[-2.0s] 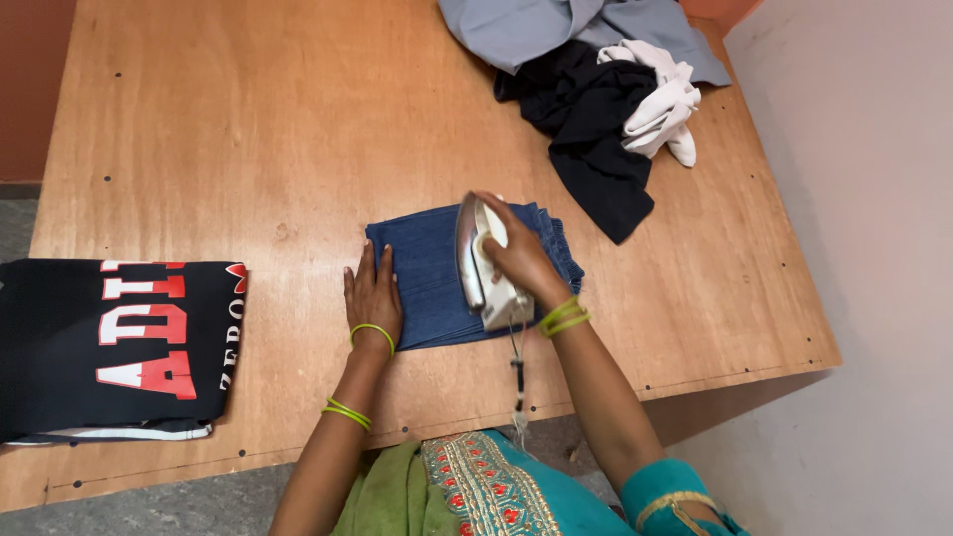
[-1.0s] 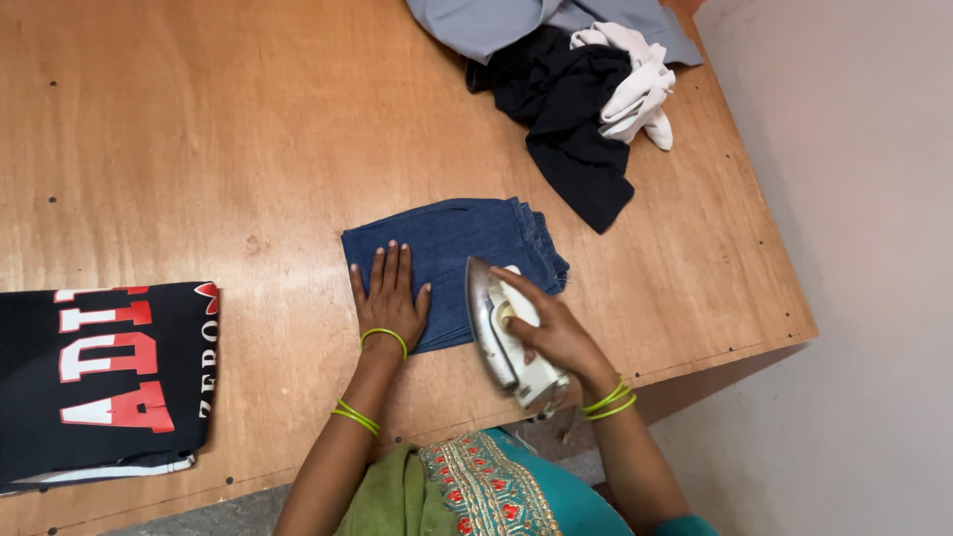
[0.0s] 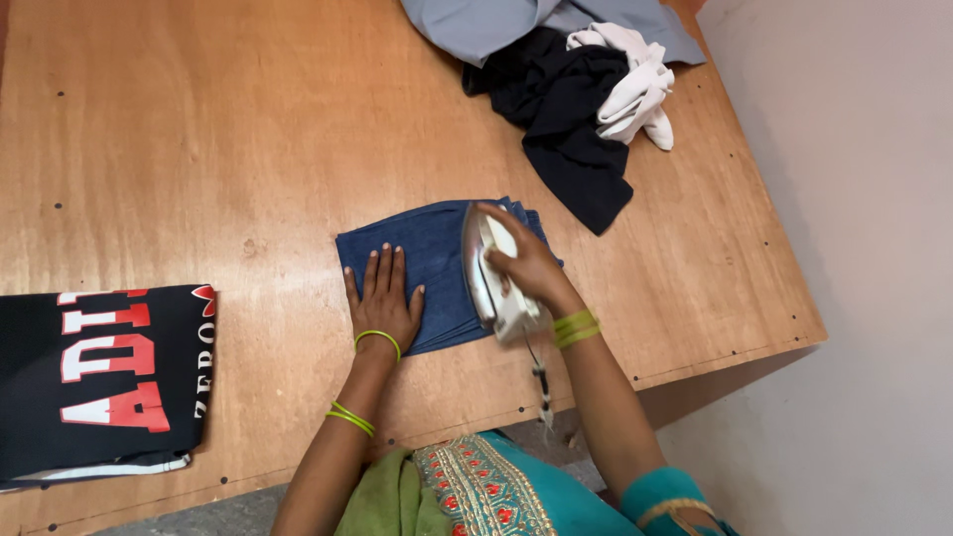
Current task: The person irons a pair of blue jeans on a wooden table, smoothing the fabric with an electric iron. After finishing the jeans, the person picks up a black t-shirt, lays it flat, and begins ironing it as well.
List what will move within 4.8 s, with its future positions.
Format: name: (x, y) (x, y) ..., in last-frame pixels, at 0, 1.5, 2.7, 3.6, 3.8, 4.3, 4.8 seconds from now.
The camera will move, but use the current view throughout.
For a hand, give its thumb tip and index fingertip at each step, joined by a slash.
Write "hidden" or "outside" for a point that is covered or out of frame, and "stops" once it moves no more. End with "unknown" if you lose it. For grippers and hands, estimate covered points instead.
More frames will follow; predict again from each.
white electric iron: (496, 275) (501, 314) (502, 342) (444, 285) (435, 274) (521, 280) (532, 277)
left hand: (421, 288)/(396, 248) (377, 288)/(355, 261) (385, 287)/(340, 275) (391, 296)/(346, 273) stops
right hand: (486, 258)/(479, 205) (496, 319)/(479, 251) (499, 328)/(485, 281) (431, 267)/(415, 210) (419, 251)/(398, 210) (505, 264)/(497, 218) (522, 253)/(511, 209)

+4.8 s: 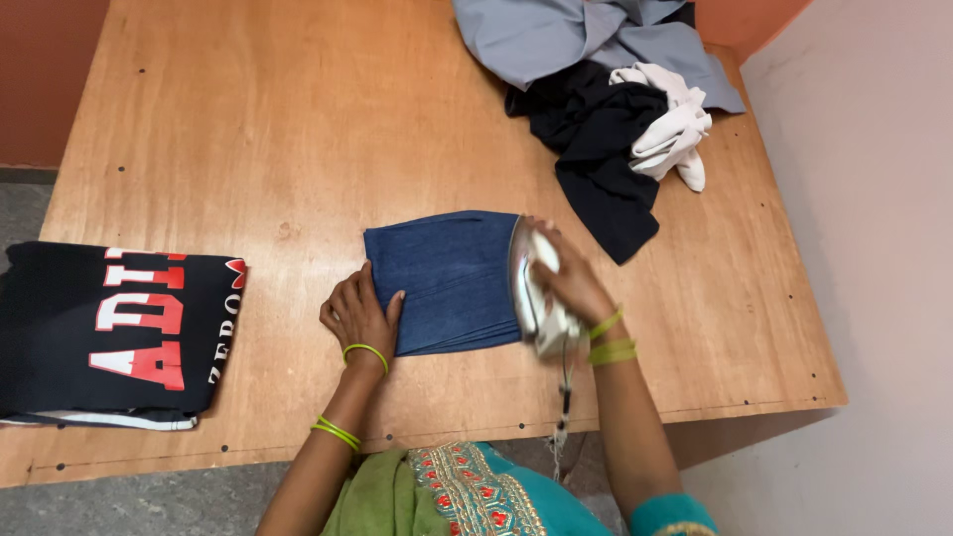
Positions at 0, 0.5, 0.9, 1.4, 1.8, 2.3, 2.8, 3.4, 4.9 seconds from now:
white electric iron: (541, 289) (513, 273) (536, 352) (468, 252) (452, 292) (442, 305) (407, 267) (397, 289) (531, 321)
left hand: (402, 294)/(365, 264) (403, 295)/(368, 264) (403, 295)/(368, 263) (402, 296)/(365, 264) (399, 292)/(366, 255) (385, 288)/(363, 254) (377, 293)/(361, 257) (373, 291)/(348, 255) (464, 295)/(438, 250)
right hand: (534, 264)/(528, 220) (503, 243)/(497, 202) (523, 325)/(504, 280) (458, 219)/(449, 182) (441, 283)/(424, 240) (431, 299)/(416, 265) (400, 255)/(378, 214) (381, 276)/(356, 237) (525, 300)/(517, 255)

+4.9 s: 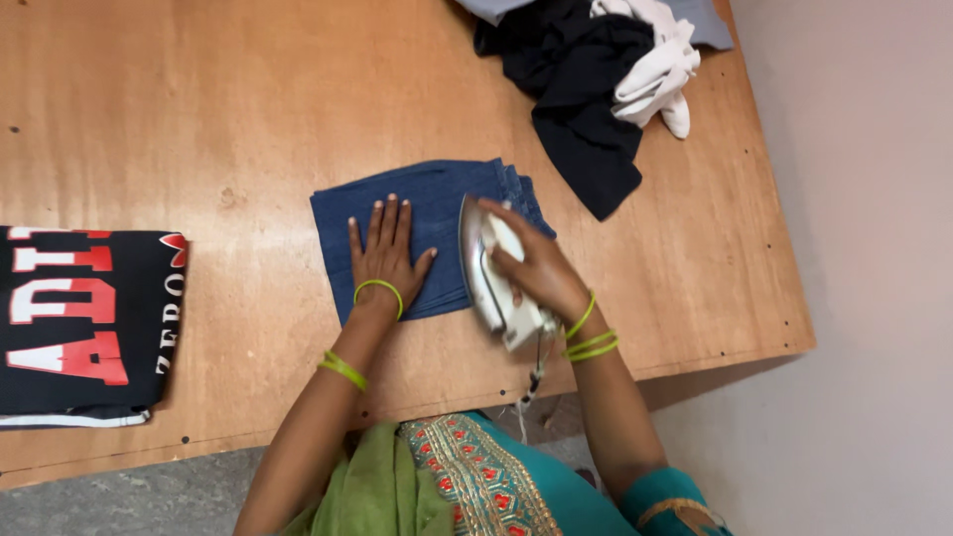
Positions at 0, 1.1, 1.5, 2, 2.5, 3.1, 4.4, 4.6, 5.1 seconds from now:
white electric iron: (500, 275) (525, 325) (561, 314) (563, 276) (596, 269) (605, 280) (624, 266) stops
folded blue jeans: (432, 238) (432, 238) (451, 242) (76, 300) outside outside (82, 271) stops
black t-shirt: (581, 116) (581, 116) (581, 116) (581, 116) (581, 116) (581, 116) (581, 116) (581, 116) (436, 225)
left hand: (429, 247)/(398, 199) (383, 253)/(326, 214) (393, 258)/(371, 239) (69, 211)/(70, 185) (50, 312)/(58, 293) (183, 321)/(89, 299) (209, 349)/(166, 336) (208, 341)/(153, 325) (295, 282)/(280, 272)
right hand: (493, 253)/(484, 204) (522, 306)/(522, 255) (577, 279)/(589, 235) (603, 236)/(620, 200) (642, 240)/(653, 210) (636, 270)/(628, 256) (409, 211)/(411, 165) (503, 106)/(558, 45) (391, 298)/(362, 265)

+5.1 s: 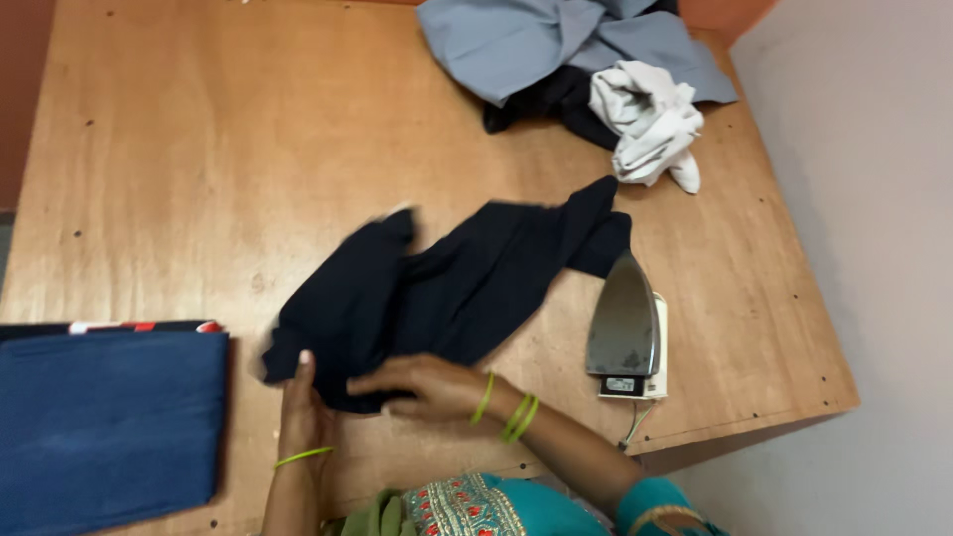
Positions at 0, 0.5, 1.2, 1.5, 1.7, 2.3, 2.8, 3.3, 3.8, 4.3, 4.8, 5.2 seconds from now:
white electric iron: (628, 331) (628, 331) (628, 331) (628, 331) (628, 331) (628, 331) (628, 331) (649, 324) (736, 318) stops
black t-shirt: (439, 298) (318, 387) (288, 401) (272, 390) (228, 251) (371, 276) (371, 273) (374, 278) (374, 278) (372, 289) (395, 319) (382, 326)
left hand: (309, 359)/(296, 348) (116, 502)/(138, 468) (57, 384)/(65, 354) outside outside (276, 476)/(217, 460) (370, 417)/(345, 378) (347, 420)/(346, 389) (345, 423)/(345, 394) (312, 457)/(321, 420) (231, 275)/(194, 251) (231, 270)/(211, 249)
right hand: (398, 373)/(369, 343) (529, 311)/(533, 261) (541, 294)/(536, 241) (539, 280)/(533, 256) (597, 173)/(593, 147) (682, 293)/(698, 265) (684, 325)/(689, 312) (663, 326)/(675, 315) (795, 315)/(798, 297) (642, 264)/(647, 256) (620, 271)/(638, 252) (690, 295)/(697, 277)

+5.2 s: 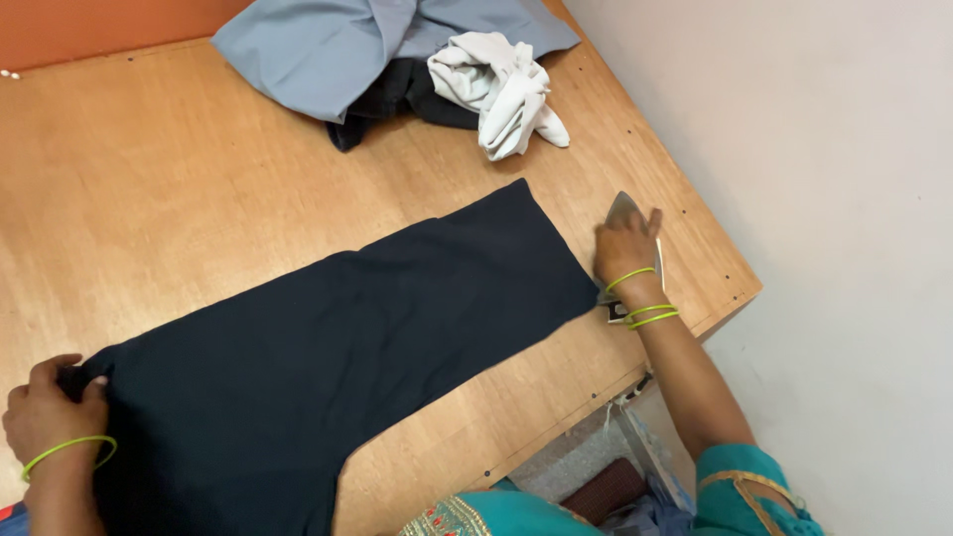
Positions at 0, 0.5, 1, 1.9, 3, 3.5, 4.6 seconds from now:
white electric iron: (631, 261) (631, 261) (631, 261) (633, 258) (392, 316) (450, 282) (514, 259)
black t-shirt: (313, 372) (304, 369) (288, 360) stops
left hand: (104, 382)/(68, 368) (75, 378)/(26, 372) (278, 324)/(224, 284) (428, 446)/(403, 394) (335, 431)/(301, 395) stops
right hand: (593, 250)/(595, 231) (483, 207)/(493, 176) (486, 216)/(495, 187) (651, 269)/(658, 256) (384, 289)/(356, 241) (445, 255)/(427, 204) (517, 237)/(501, 190)

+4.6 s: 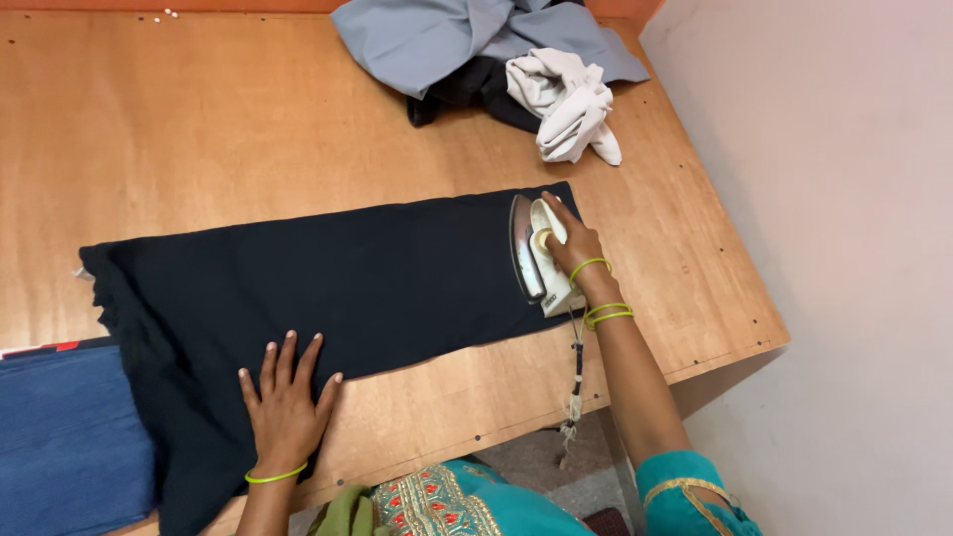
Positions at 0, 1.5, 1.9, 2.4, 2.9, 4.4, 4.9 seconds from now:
white electric iron: (542, 256) (486, 309) (455, 296) (439, 292) (414, 261) (340, 237) (293, 242)
left hand: (340, 376)/(315, 335) (295, 351)/(269, 315) (293, 351)/(267, 315) (292, 352)/(267, 317) (289, 353)/(264, 318) (197, 259)/(166, 227) (169, 259)/(134, 228)
right hand: (549, 239)/(543, 191) (502, 300)/(497, 281) (463, 280)/(470, 265) (449, 272)/(454, 260) (419, 240)/(429, 227) (337, 219)/(347, 200) (285, 226)/(304, 205)

